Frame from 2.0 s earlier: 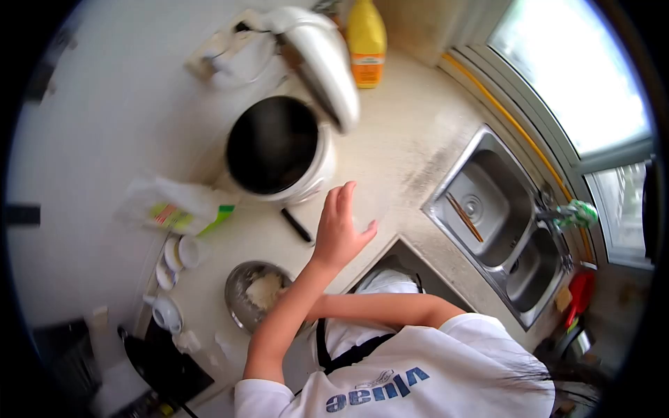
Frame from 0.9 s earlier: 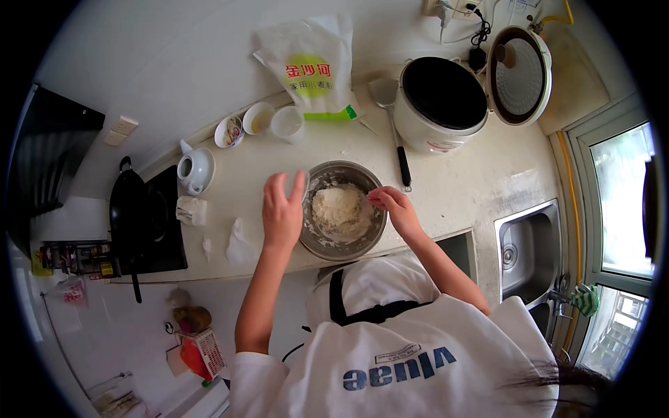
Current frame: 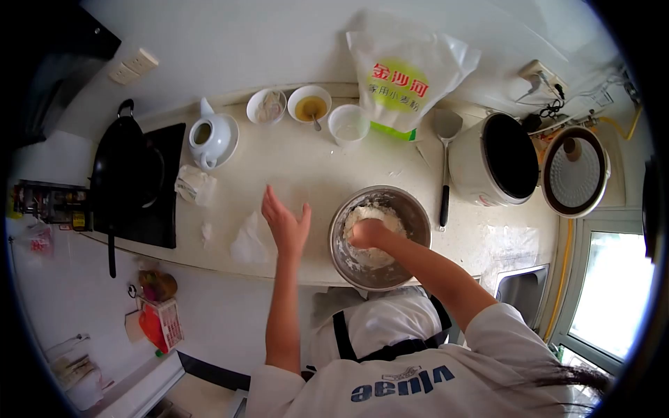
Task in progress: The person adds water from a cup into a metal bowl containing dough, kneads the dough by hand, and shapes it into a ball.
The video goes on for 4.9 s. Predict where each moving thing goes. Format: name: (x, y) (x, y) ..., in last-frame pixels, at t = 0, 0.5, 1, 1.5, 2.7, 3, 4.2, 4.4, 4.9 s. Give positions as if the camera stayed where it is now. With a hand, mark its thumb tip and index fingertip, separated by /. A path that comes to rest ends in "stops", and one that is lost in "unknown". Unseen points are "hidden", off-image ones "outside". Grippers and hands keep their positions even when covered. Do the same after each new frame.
lump of white dough: (374, 225) (368, 227) (368, 228) (371, 242) (380, 232) stops
left hand: (307, 203)/(278, 190) (334, 244)/(329, 240) (336, 240)/(329, 235) (336, 241)/(327, 234) (335, 243)/(328, 230) (335, 243)/(329, 233) (312, 221)/(281, 213) (317, 201)/(281, 186) (479, 307)/(493, 283)
right hand: (355, 242)/(360, 240) (369, 251)/(379, 250) (378, 226)/(381, 220) (383, 243)/(376, 232) (365, 263)/(374, 261) (378, 245)/(383, 241) (380, 266)/(370, 242) (407, 279)/(407, 257) (516, 370)/(514, 375)

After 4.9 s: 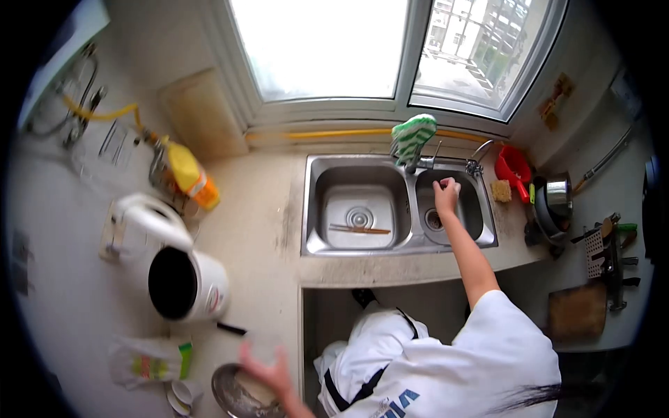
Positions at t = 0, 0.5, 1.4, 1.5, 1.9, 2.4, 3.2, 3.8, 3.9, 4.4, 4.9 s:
clear plastic cup: (263, 351) (383, 169) (281, 310) (251, 364) outside outside outside outside outside outside outside
left hand: (280, 348)/(247, 344) (390, 179)/(373, 158) (295, 316)/(259, 302) (269, 365)/(229, 361) outside outside outside outside outside outside outside
right hand: (435, 182)/(442, 182) (438, 147)/(440, 152) (315, 279)/(307, 285) (275, 327)/(272, 334) (232, 394)/(239, 398) (224, 385)/(233, 389) (230, 385)/(241, 386) unknown

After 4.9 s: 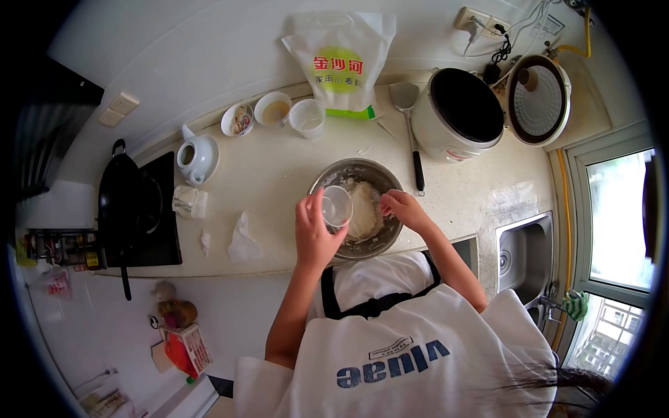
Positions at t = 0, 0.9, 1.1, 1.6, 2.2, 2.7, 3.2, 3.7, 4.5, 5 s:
clear plastic cup: (334, 207) (336, 221) (338, 221) (347, 213) (331, 202) hidden hidden hidden hidden hidden
left hand: (342, 220)/(321, 189) (339, 234)/(338, 205) (341, 233)/(342, 204) (353, 227)/(359, 196) (339, 216)/(314, 187) (287, 214)/(260, 205) (316, 225)/(303, 214) stops
right hand: (383, 195)/(381, 206) (383, 195)/(381, 206) (385, 196)/(382, 206) (395, 193)/(389, 205) (412, 190)/(407, 203) (344, 234)/(351, 231) (347, 238)/(355, 233) (354, 227)/(360, 225) (340, 235)/(328, 226) (349, 224)/(340, 224)

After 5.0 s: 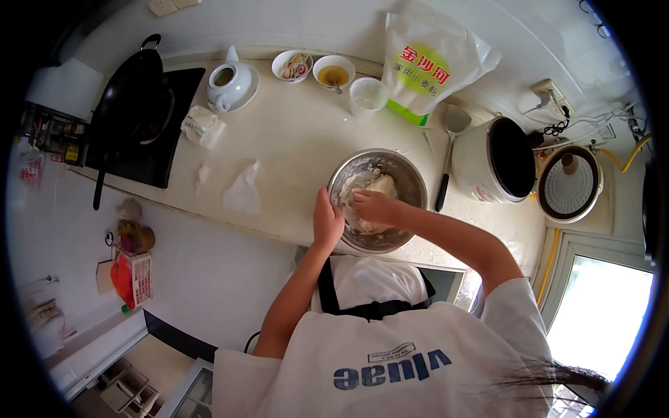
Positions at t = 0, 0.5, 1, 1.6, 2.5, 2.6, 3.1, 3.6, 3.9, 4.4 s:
right hand: (365, 216)/(356, 212) (390, 203)/(391, 194) (393, 229)/(386, 220) (374, 224)/(379, 223) (383, 202)/(392, 203) (383, 218)/(389, 216) (378, 220)/(387, 224) (369, 196)/(377, 198) (352, 192)/(356, 195) (372, 201)/(379, 203)

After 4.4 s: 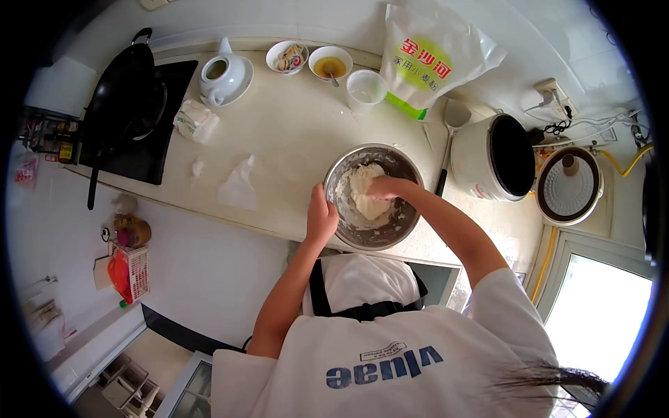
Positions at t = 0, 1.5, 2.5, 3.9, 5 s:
lump of white dough: (369, 193) (367, 203) (370, 213) (364, 214) (361, 213)
right hand: (368, 196)/(376, 198) (366, 186)/(377, 170) (364, 228)/(364, 226) (362, 218)/(369, 221) (364, 221)/(369, 220)

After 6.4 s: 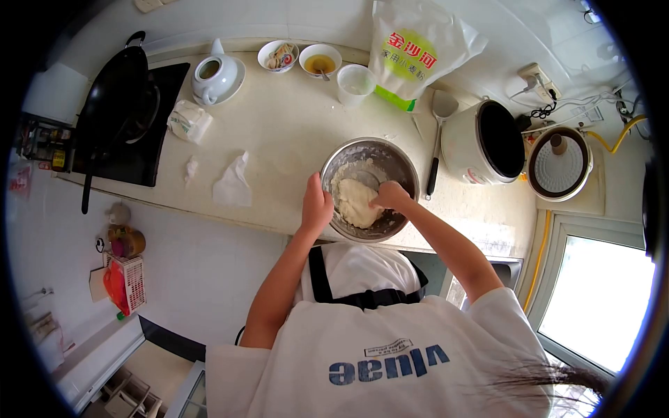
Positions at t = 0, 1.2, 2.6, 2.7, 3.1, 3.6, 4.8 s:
lump of white dough: (359, 202) (349, 200) (356, 199) (355, 201) (355, 199) (356, 192) (347, 180)
right hand: (368, 206)/(382, 200) (354, 199)/(364, 193) (342, 183)/(353, 183) (336, 183)/(344, 185) (344, 173)/(350, 179) (350, 225)/(366, 224) (345, 173)/(342, 167)

